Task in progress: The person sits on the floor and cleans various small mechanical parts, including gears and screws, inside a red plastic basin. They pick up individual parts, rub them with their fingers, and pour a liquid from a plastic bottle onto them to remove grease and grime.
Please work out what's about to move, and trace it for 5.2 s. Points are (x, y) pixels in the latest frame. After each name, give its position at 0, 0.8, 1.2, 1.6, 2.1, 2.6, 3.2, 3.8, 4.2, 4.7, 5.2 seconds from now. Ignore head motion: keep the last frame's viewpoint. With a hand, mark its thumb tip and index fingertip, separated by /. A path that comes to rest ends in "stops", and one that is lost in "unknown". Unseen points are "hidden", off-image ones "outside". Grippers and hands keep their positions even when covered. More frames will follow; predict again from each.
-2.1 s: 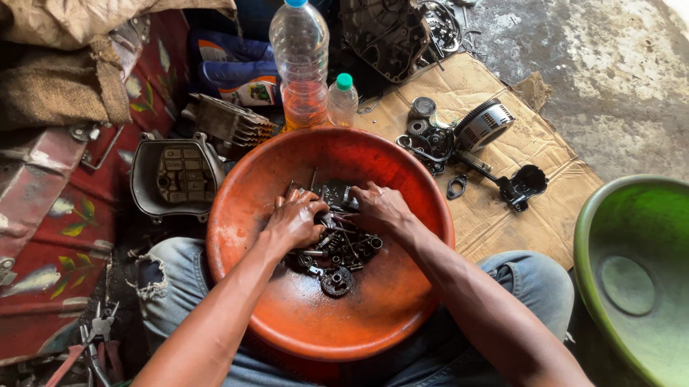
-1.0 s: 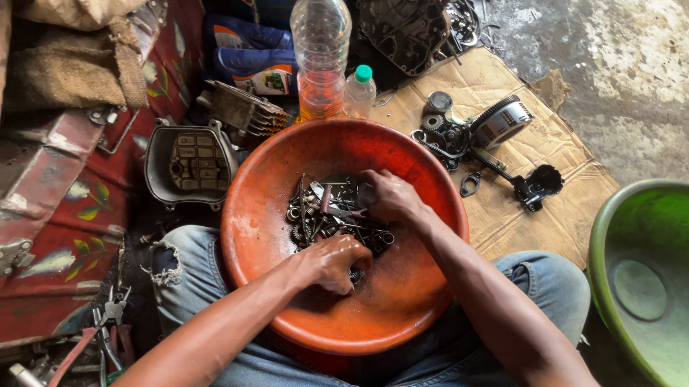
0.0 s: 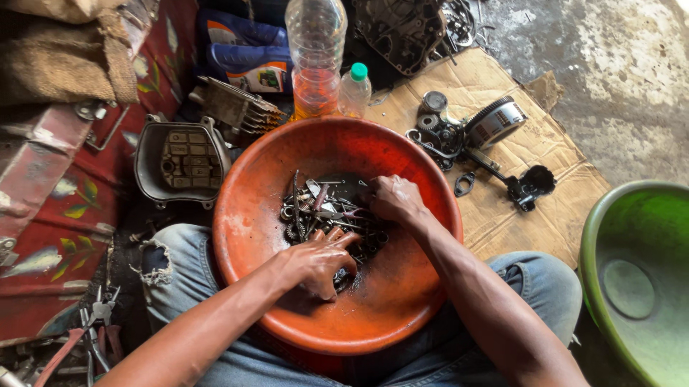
round metal gear: (342, 278) (323, 200) (325, 195) (336, 209) (328, 207) (327, 204) (326, 210) (321, 209) (319, 205) (317, 209) (325, 213)
small dark scrubbing brush: (365, 190) (357, 191) (338, 197) (343, 190) (338, 196) (354, 188) (372, 179) (334, 198) (332, 204) (329, 213) (343, 184)
left hand: (324, 296)/(355, 272) (313, 181)/(339, 187) (322, 180)/(340, 181) (328, 189)/(342, 187) (326, 189)/(342, 186) (324, 188)/(345, 188) (316, 184)/(336, 188) (314, 187)/(327, 184) (313, 198)/(329, 188) (310, 194)/(324, 183) (310, 196)/(329, 184)
right hand: (364, 194)/(370, 189) (360, 194)/(369, 191) (338, 204)/(340, 184) (344, 210)/(354, 196) (346, 207)/(350, 185) (340, 213)/(341, 190) (368, 186)/(379, 178) (333, 199)/(346, 196) (328, 216)/(335, 192) (329, 210)/(344, 199) (347, 189)/(357, 182)

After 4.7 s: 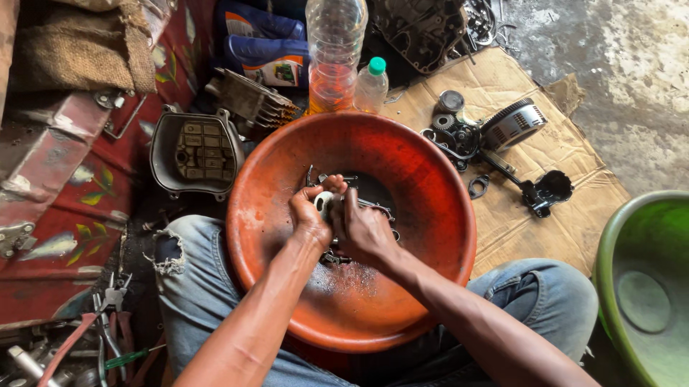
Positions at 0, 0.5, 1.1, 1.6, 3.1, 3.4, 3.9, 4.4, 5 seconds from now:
small dark scrubbing brush: (338, 209) (353, 181) (370, 177) hidden hidden (341, 194) (339, 195) (378, 175) (348, 184)
left hand: (319, 189)/(333, 179) (320, 191)/(339, 180) (321, 181)/(332, 179) (305, 169)/(345, 182) (331, 182)/(338, 194) (331, 186)/(338, 195) (325, 183)/(337, 190) (339, 178)/(344, 191) (331, 181)/(331, 186)
right hand: (338, 206)/(353, 195) (356, 186)/(367, 179) (368, 179)/(376, 175) (335, 217)/(337, 207) (334, 219)/(341, 201) (340, 213)/(348, 207) (338, 212)/(345, 206) (378, 181)/(383, 174) (343, 193)/(351, 190)

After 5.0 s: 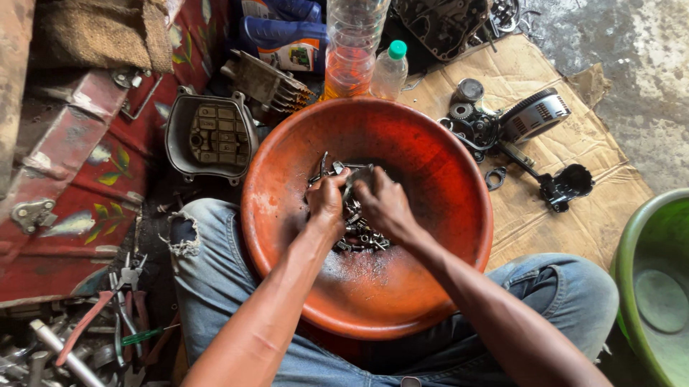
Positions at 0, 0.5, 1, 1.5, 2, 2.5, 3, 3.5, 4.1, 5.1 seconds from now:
round metal gear: (348, 190) (343, 193) (342, 194) (348, 190) (354, 194) (347, 203) (342, 189) (354, 250) stops
small dark scrubbing brush: (363, 176) (380, 177) (395, 177) (362, 173) (371, 169) (358, 185) (391, 177) (382, 179) (385, 194) (368, 170)
left hand: (345, 173)/(345, 179) (339, 172)/(344, 175) (343, 173)/(343, 181) (344, 177)/(346, 183) (347, 178)/(347, 183) (348, 176)/(347, 182) (340, 173)/(343, 181) (338, 191)/(341, 190) (349, 212)/(351, 200) (349, 201)/(362, 184)
right hand: (357, 185)/(365, 183) (348, 203)/(352, 200) (391, 180)/(403, 166) (354, 178)/(359, 174) (363, 173)/(368, 171) (352, 191)/(357, 182) (393, 182)/(398, 172) (395, 185)/(392, 172) (384, 194)/(387, 194) (383, 184)/(373, 166)

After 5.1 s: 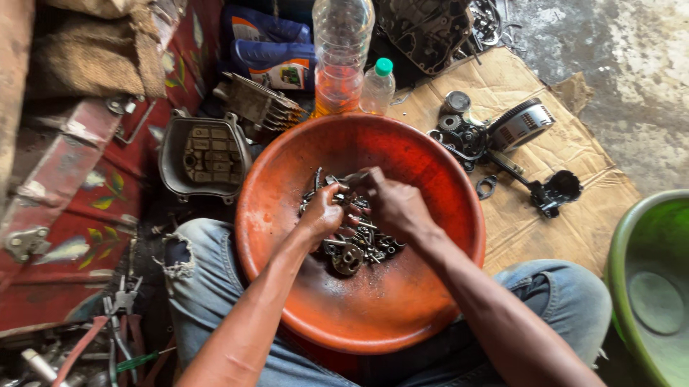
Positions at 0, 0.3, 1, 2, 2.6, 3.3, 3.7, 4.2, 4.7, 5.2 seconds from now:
small dark scrubbing brush: (360, 180) (373, 183) (352, 180) (371, 180) (351, 193) (360, 185) (368, 181) (365, 186) (382, 194) (385, 189)
short steel pin: (337, 200) (339, 199) (327, 194) (328, 199) (334, 195) (341, 196) (351, 201) (357, 207) hidden hidden
left hand: (342, 210)/(355, 193) (346, 202)/(356, 193) (314, 163)/(333, 183) (326, 176)/(334, 186) (323, 170)/(362, 192) (327, 169)/(365, 198) (343, 176)/(358, 196) (353, 186)/(353, 221) (330, 236)/(336, 227) (347, 244)/(341, 233)
right hand: (375, 192)/(365, 175) (371, 201)/(369, 175) (362, 202)/(357, 175) (376, 196)/(376, 176) (366, 199)/(363, 181) (373, 196)/(375, 175) (367, 181)/(368, 187) (361, 187)/(367, 192) (389, 195)/(387, 187) (391, 191)/(393, 187)

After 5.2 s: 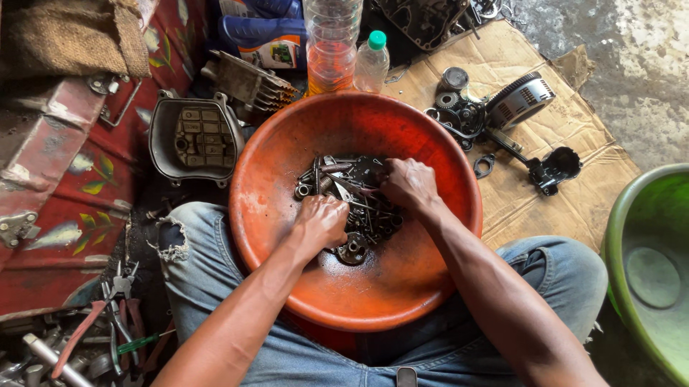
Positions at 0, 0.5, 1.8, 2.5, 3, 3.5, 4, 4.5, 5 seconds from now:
small dark scrubbing brush: (379, 173) (377, 168) (340, 179) (347, 199) (344, 172) (346, 178) (388, 165) (347, 170) (348, 172)
slender metal lever shaft: hidden (331, 178) (333, 190) (332, 187) (340, 197) (333, 193) (329, 194) (335, 202) (340, 207)
left hand: (341, 229)/(334, 219) (343, 177)/(346, 178) (323, 164)/(342, 176) (322, 157)/(334, 175) (330, 170)/(348, 175) (324, 164)/(342, 171) (322, 167)/(339, 174) (332, 177)/(345, 176) (341, 188)/(353, 185)
right hand: (384, 175)/(386, 171) (383, 172)/(386, 170) (339, 186)/(347, 180) (347, 207)/(352, 200) (351, 181)/(354, 169) (346, 183)/(356, 173) (386, 169)/(391, 163) (350, 173)/(358, 167) (350, 170)/(361, 163)

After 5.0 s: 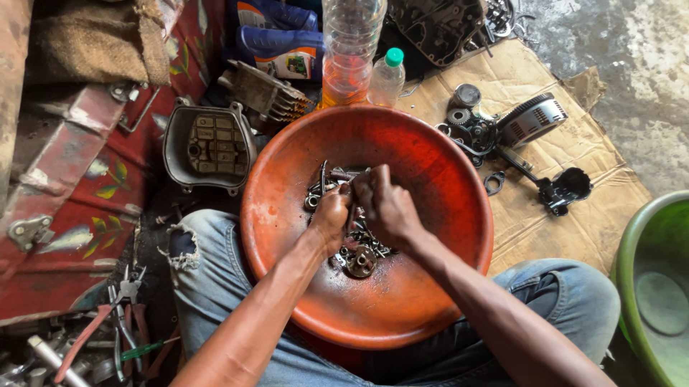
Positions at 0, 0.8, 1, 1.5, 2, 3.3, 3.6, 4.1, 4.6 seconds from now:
small dark scrubbing brush: (361, 181) (362, 179) (352, 187) (354, 186) (355, 193) (347, 197) (361, 197) stops
slender metal lever shaft: (350, 215) (344, 209) (339, 204) (343, 206) (341, 211) (346, 220) (344, 217) stops
left hand: (352, 196)/(363, 193) (342, 177)/(357, 181) (338, 178)/(355, 183) (346, 187)/(357, 190) (339, 173)/(356, 194) (343, 179)/(360, 196) (347, 175)/(367, 202) (342, 178)/(365, 201) (331, 173)/(350, 192)
right hand: (363, 179)/(374, 173) (361, 191)/(364, 173) (374, 207)/(363, 182) (363, 201)/(360, 183) (369, 206)/(360, 188) (362, 220)/(349, 184) (377, 203)/(374, 192) (375, 217)/(367, 202) (370, 208)/(368, 200)

